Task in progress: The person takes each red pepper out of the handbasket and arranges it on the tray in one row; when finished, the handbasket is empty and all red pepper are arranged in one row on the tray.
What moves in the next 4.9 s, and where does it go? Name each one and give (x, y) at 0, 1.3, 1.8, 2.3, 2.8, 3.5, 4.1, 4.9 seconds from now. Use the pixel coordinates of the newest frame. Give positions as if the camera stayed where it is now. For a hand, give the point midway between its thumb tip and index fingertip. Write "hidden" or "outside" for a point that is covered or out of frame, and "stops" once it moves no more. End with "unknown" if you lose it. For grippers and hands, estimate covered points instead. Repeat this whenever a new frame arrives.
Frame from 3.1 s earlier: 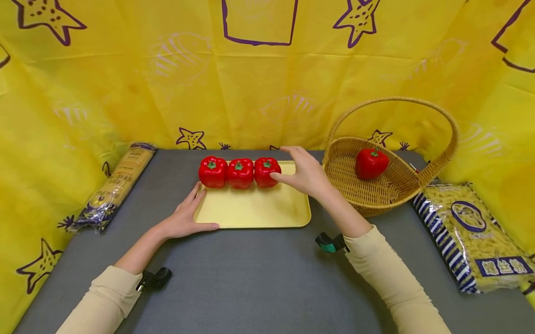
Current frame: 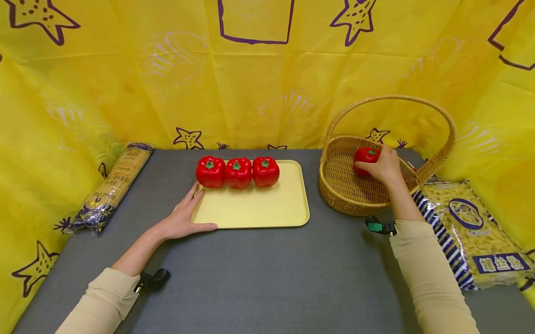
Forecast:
red bell pepper: (368, 161) (361, 161) (354, 160) (348, 161) (338, 161) (313, 164) (298, 167) (293, 171)
right hand: (369, 153) (360, 154) (353, 155) (345, 155) (335, 157) (310, 162) (295, 164) (289, 169)

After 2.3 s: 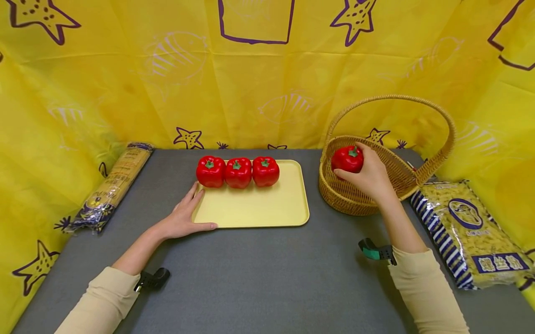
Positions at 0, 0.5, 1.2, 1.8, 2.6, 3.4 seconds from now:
red bell pepper: (348, 161) (338, 161) (313, 164) (298, 167) (293, 171) hidden
right hand: (345, 155) (335, 157) (310, 162) (295, 164) (289, 169) unknown

